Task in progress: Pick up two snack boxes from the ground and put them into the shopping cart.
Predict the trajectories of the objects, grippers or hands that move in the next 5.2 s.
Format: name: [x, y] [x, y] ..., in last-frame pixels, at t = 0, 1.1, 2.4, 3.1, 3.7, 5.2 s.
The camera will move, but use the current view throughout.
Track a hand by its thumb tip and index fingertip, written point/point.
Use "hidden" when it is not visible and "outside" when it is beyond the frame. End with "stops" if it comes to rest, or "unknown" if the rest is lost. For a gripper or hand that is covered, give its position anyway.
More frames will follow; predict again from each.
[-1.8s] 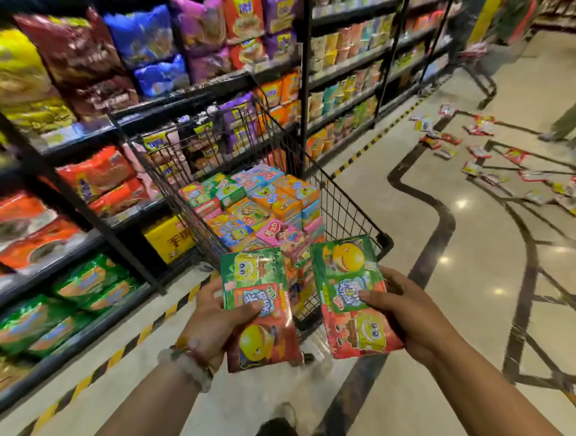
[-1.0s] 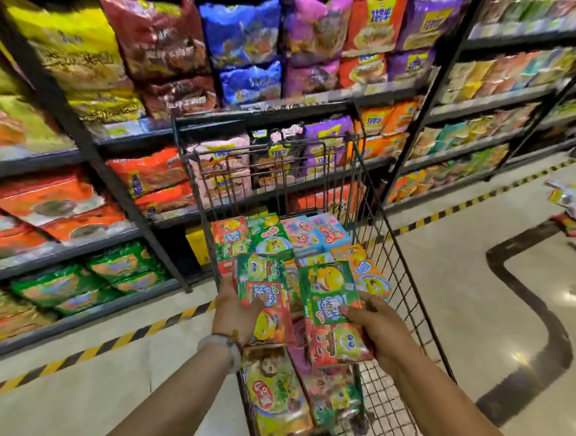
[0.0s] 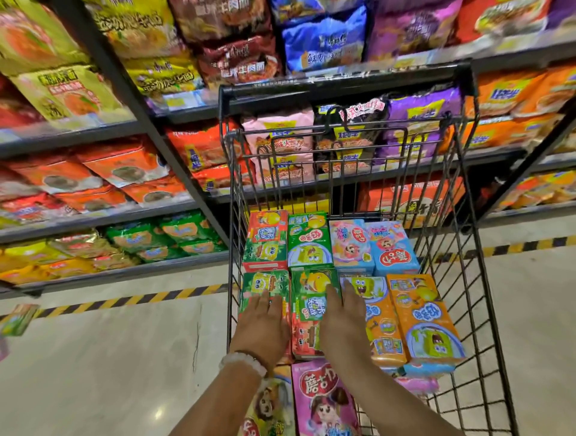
left hand: [284, 309]/[277, 282] outside unknown
right hand: [328, 320]/[326, 286] outside/[239, 272] unknown

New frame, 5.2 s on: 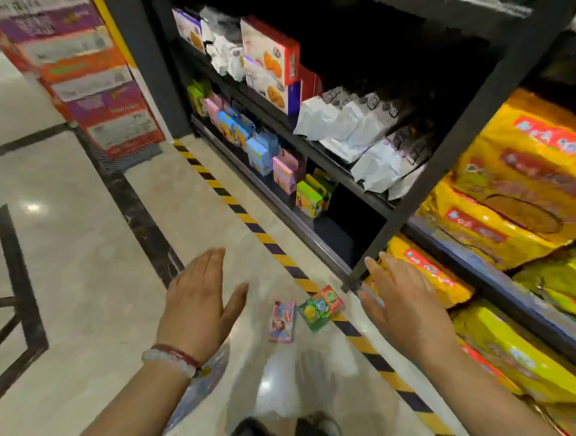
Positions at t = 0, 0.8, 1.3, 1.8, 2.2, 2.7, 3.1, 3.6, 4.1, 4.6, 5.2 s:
pink chocolate biscuit box: [282, 321] [282, 321] [283, 321] [273, 311] [219, 259] hidden hidden hidden hidden hidden hidden
green and red SpongeBob snack box: [320, 307] [319, 312] [329, 319] [322, 312] [364, 290] hidden hidden hidden hidden hidden hidden
left hand: [244, 278]/[219, 254] [272, 315]/[262, 301] [293, 321]/[274, 313] [277, 306]/[264, 299] [228, 251]/[231, 240] unknown
right hand: [359, 289]/[370, 264] [320, 310]/[306, 294] [326, 332]/[325, 315] [327, 303]/[331, 297] [376, 270]/[375, 264] unknown

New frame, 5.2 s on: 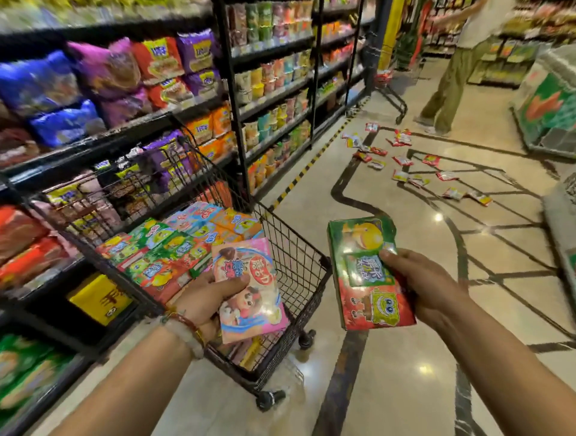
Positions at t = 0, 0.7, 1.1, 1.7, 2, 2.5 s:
pink chocolate biscuit box: [249, 289] [203, 233] [190, 211] [186, 211] stops
green and red SpongeBob snack box: [370, 272] [283, 200] [238, 185] [204, 198] [195, 194] [195, 194]
left hand: [248, 281]/[251, 274] [200, 222]/[199, 227] [187, 198]/[178, 207] [176, 204]/[157, 198] [185, 206]/[170, 202] [172, 193]/[158, 192]
right hand: [376, 252]/[373, 256] [281, 185]/[279, 195] [238, 175]/[237, 180] [207, 191]/[203, 190] [192, 193]/[185, 198] [189, 193]/[179, 186]

